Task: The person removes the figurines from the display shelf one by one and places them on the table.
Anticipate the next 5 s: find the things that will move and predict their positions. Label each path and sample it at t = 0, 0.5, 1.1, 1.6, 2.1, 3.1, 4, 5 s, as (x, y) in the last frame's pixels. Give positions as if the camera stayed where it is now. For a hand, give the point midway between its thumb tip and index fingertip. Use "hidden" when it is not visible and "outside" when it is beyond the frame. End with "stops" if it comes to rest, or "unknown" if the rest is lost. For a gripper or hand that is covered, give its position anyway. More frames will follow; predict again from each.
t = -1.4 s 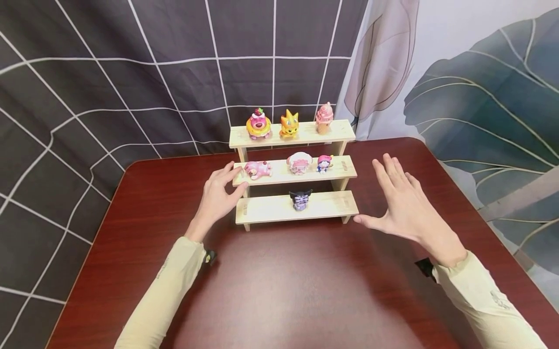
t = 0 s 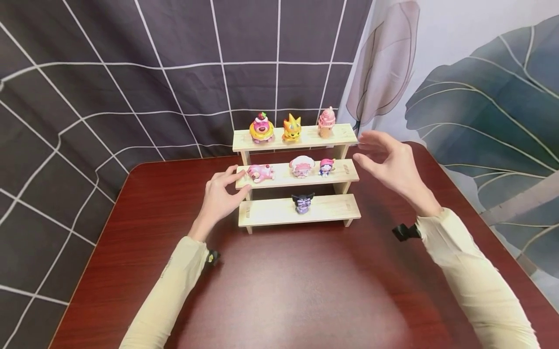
pink ice cream cone figurine: (326, 122) (326, 122) (326, 122) (326, 122) (325, 123) (325, 124) (320, 133) (303, 160)
right hand: (363, 146) (356, 136) (346, 123) (339, 117) (333, 116) (331, 117) (327, 126) (309, 155)

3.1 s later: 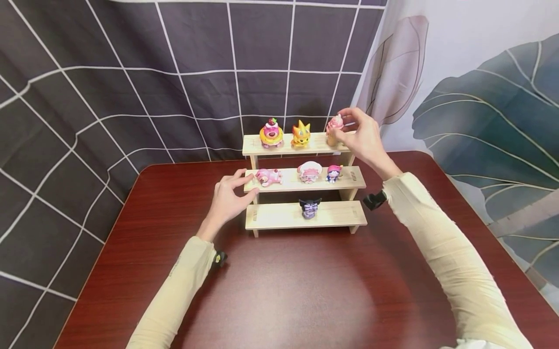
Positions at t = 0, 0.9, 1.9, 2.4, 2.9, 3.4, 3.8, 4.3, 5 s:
pink ice cream cone figurine: (334, 130) (329, 139) (312, 164) (302, 178) (292, 190) (281, 204) (273, 217) (263, 231) (254, 249)
right hand: (340, 123) (335, 133) (318, 160) (307, 173) (295, 187) (284, 202) (276, 215) (266, 231) (255, 249)

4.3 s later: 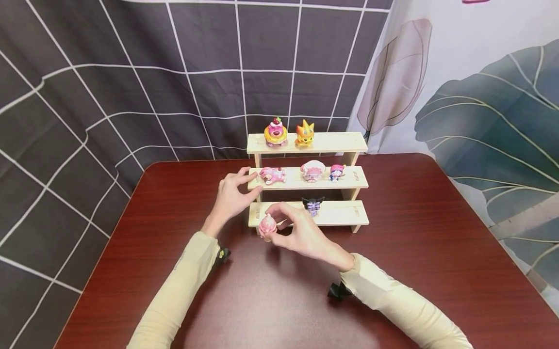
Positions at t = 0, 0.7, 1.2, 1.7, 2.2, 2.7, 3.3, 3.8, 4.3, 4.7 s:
pink ice cream cone figurine: (267, 227) (257, 245) (253, 254) (250, 256) stops
right hand: (269, 228) (259, 245) (253, 255) (251, 259) (249, 260) (249, 261) (254, 257) (267, 246) (287, 225) (303, 205)

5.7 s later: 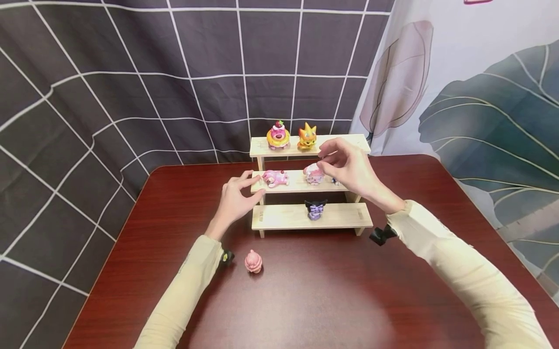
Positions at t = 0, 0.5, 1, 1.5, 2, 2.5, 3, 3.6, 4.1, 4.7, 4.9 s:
yellow-orange fox figurine: (307, 138) (307, 138) (307, 138) (307, 138) (306, 137) (306, 138) (306, 138) (307, 138) (308, 142) (309, 154) (308, 157)
right hand: (324, 158) (326, 144) (321, 137) (317, 134) (313, 133) (311, 135) (310, 134) (311, 135) (312, 140) (312, 152) (312, 156)

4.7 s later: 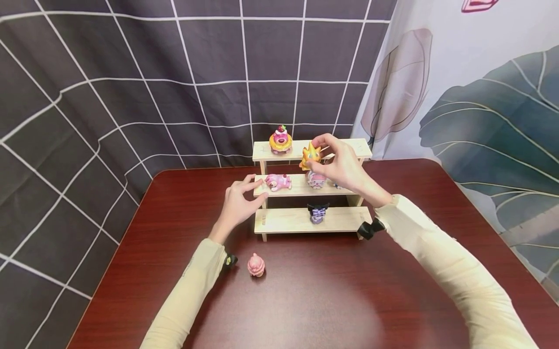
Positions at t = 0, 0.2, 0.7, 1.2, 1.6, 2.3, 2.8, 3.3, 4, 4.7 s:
yellow-orange fox figurine: (311, 157) (310, 161) (308, 171) (306, 181) (303, 191) (299, 206) (297, 216) (295, 226) (290, 242) (286, 255)
right hand: (314, 155) (314, 160) (311, 171) (309, 182) (306, 191) (301, 209) (300, 218) (296, 228) (293, 245) (289, 258)

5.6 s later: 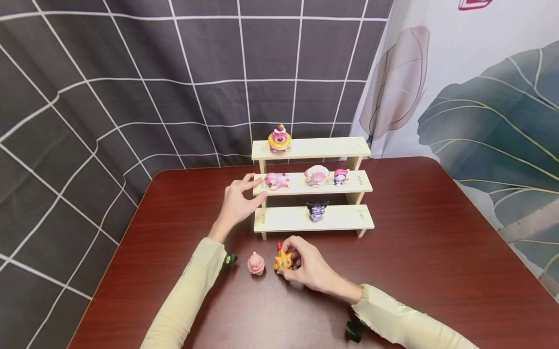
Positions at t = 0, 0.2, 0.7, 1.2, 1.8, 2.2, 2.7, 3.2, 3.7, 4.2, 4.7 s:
right hand: (286, 265) (285, 266) (283, 268) (283, 268) (290, 260) (298, 239) (302, 204) (300, 176) (296, 154) (296, 143) (294, 134)

